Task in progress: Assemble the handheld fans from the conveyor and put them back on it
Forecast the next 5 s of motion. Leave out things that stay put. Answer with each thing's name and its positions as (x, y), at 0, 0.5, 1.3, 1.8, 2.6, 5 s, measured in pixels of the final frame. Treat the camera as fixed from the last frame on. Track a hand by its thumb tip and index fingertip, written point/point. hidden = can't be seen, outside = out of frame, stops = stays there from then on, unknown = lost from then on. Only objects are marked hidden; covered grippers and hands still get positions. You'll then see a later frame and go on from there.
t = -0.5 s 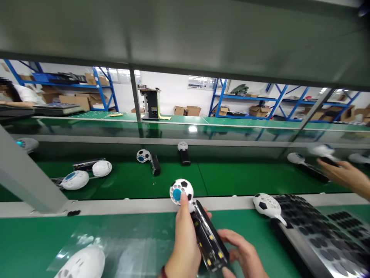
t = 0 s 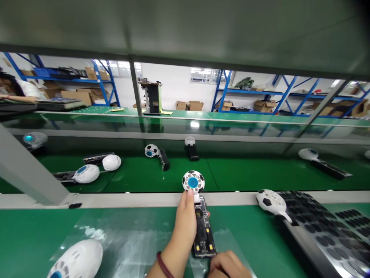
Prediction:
soccer-ball patterned fan: (199, 212) (200, 211) (200, 209) (200, 206) (200, 208) (222, 159)
left hand: (191, 189)/(199, 195) (194, 192)/(198, 194) (191, 192)/(193, 191) stops

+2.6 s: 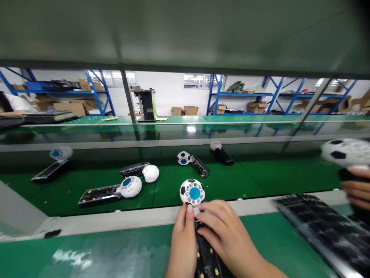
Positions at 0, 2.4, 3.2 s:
soccer-ball patterned fan: (199, 225) (281, 164) (281, 164)
soccer-ball patterned fan: (193, 163) hidden (226, 255)
right hand: (204, 227)/(197, 219) outside (230, 263)/(234, 274)

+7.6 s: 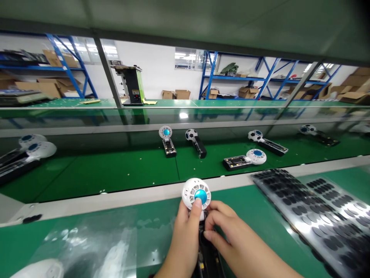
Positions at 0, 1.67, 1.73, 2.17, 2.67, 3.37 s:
white fan with black handle: (202, 225) (179, 149) stops
white fan with black handle: (246, 160) (226, 184) (207, 207) (194, 220) (195, 223) (198, 224)
left hand: (198, 197)/(198, 192) (190, 199)/(211, 200) (194, 201)/(213, 203) (186, 198)/(193, 199) (187, 202)/(199, 209) (191, 205)/(195, 190)
right hand: (209, 233)/(209, 238) (235, 217)/(213, 218) (223, 254)/(198, 257) unknown

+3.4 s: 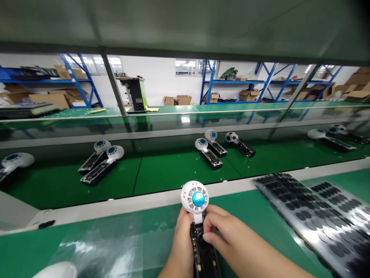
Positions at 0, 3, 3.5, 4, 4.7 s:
white fan with black handle: (200, 228) (209, 149) stops
white fan with black handle: (215, 142) (211, 235) (192, 235) (196, 230) (198, 232)
left hand: (194, 210)/(198, 196) (185, 205)/(207, 202) (174, 192)/(200, 211) (180, 195)/(196, 201) (181, 198)/(188, 190)
right hand: (209, 235)/(210, 240) (243, 267)/(234, 247) unknown

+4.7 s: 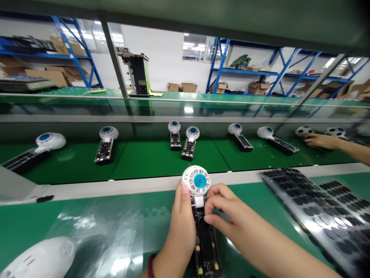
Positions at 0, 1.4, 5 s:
white fan with black handle: (201, 219) (200, 215) (240, 141)
white fan with black handle: (175, 134) (175, 134) (208, 231)
left hand: (184, 184)/(191, 177) (184, 184)/(192, 181) (185, 188)/(215, 212)

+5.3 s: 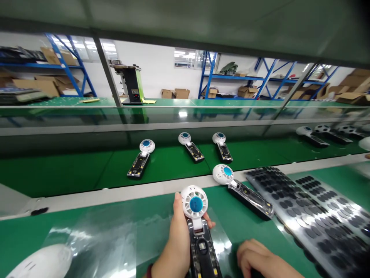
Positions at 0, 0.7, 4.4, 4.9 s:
white fan with black handle: (199, 230) (198, 229) (231, 138) (231, 138)
white fan with black handle: (191, 146) (191, 146) (192, 222) (192, 219)
left hand: (179, 193)/(205, 211) (181, 194)/(202, 204) (183, 195)/(199, 204) (179, 196)/(201, 209)

